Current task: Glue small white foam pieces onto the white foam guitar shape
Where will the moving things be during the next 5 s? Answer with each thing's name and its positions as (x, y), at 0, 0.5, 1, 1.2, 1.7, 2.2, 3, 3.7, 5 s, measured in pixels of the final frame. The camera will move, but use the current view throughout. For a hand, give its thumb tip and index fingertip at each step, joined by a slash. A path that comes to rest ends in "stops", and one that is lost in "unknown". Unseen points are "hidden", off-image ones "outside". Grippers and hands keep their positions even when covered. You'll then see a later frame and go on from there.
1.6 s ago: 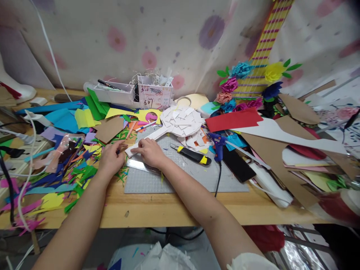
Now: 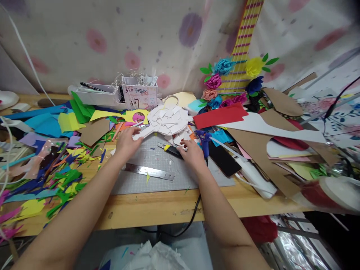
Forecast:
small white foam piece: hidden (179, 140) (177, 142) (162, 146) (163, 150) (157, 147) (141, 134) (144, 138) (147, 145)
left hand: (142, 137)/(140, 130) (146, 138)/(142, 125) (123, 126)/(121, 118) (154, 148)/(157, 137) (165, 155)/(164, 146) (159, 143)/(155, 142) (142, 133)/(141, 127) (143, 140)/(138, 138) (148, 146)/(147, 148)
right hand: (179, 147)/(178, 144) (183, 143)/(182, 140) (182, 143)/(180, 142) (170, 145)/(167, 146) (169, 146)/(167, 147) (163, 151)/(162, 152) (177, 152)/(177, 151) (159, 169)/(160, 160) (174, 161)/(171, 154)

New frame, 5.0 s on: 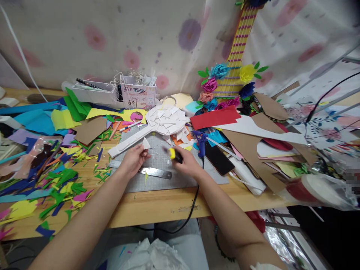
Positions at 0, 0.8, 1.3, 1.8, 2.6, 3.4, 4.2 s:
white foam guitar shape: (156, 125) (156, 125) (156, 125) (159, 125) (165, 129) stops
black and yellow utility knife: (177, 156) (168, 157) (175, 153) (180, 151) hidden (174, 152) (162, 155)
small white foam piece: (146, 144) (149, 145) (151, 155) (151, 155) (151, 155) (152, 151) (142, 144)
left hand: (147, 146)/(146, 148) (149, 148)/(150, 147) (134, 148)/(130, 142) (127, 147)/(124, 142) (130, 153)/(129, 147) (151, 153)/(148, 149) (143, 143)/(140, 142)
right hand: (173, 161)/(169, 154) (167, 161)/(167, 158) (170, 158)/(175, 150) (144, 139)/(141, 133) (151, 141)/(147, 138) (171, 156)/(171, 147) (154, 158)/(154, 154)

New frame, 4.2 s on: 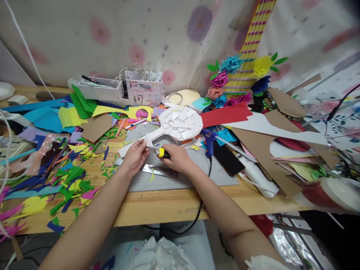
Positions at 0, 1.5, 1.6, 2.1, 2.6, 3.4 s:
black and yellow utility knife: (168, 154) (173, 154) (173, 154) (172, 153) (175, 153) (176, 152)
small white foam piece: (148, 142) (155, 146) (155, 146) (157, 147) (159, 149) (161, 151)
left hand: (149, 141)/(146, 140) (158, 147)/(154, 147) (158, 148)/(154, 147) (161, 152)/(156, 147) (161, 148)/(157, 149) (163, 150)/(158, 152)
right hand: (160, 156)/(160, 153) (166, 155)/(165, 154) (166, 155)/(165, 154) (166, 156)/(164, 155) (169, 154)/(167, 154) (169, 153)/(168, 153)

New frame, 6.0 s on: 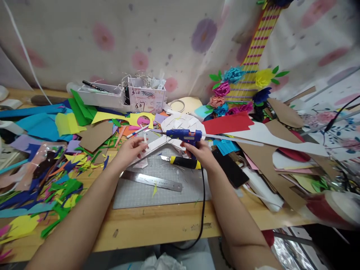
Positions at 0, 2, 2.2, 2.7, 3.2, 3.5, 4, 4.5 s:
blue hot glue gun: (186, 137) hidden (174, 153) (172, 153) (175, 150) (176, 150) (177, 149) (179, 147)
small white foam piece: (146, 140) (145, 146) (146, 147) (146, 148) (148, 150) (148, 149) (149, 150) (151, 149)
left hand: (151, 145)/(148, 141) (149, 145)/(152, 143) (149, 146)/(152, 144) (150, 146)/(153, 145) (152, 147)/(153, 148) (152, 147)/(153, 148) (152, 149)/(151, 152) (152, 149)/(152, 153)

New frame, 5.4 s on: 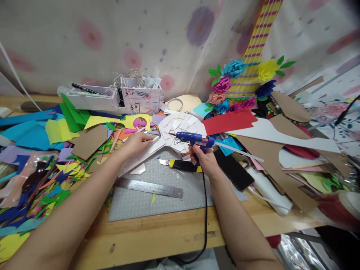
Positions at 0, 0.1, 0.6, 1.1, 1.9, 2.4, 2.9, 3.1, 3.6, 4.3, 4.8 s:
small white foam piece: (155, 140) (156, 140) (158, 143) (158, 144) (159, 145) (158, 146) (160, 145) (160, 145) stops
left hand: (153, 142)/(156, 141) (154, 143)/(157, 142) (155, 145)/(157, 142) (159, 150)/(158, 141) (153, 153)/(155, 141) (149, 142)/(149, 140) (158, 144)/(160, 142) (162, 151)/(160, 146) (160, 155)/(161, 147) (163, 153)/(161, 146) (163, 152)/(162, 148)

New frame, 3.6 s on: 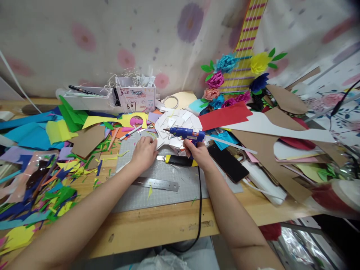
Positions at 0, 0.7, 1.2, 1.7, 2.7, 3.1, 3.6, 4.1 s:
left hand: (156, 151)/(157, 144) (159, 149)/(157, 143) (159, 148)/(158, 145) (160, 148)/(158, 144) (152, 148)/(144, 152) (155, 145)/(146, 148) (155, 147)/(147, 150) unknown

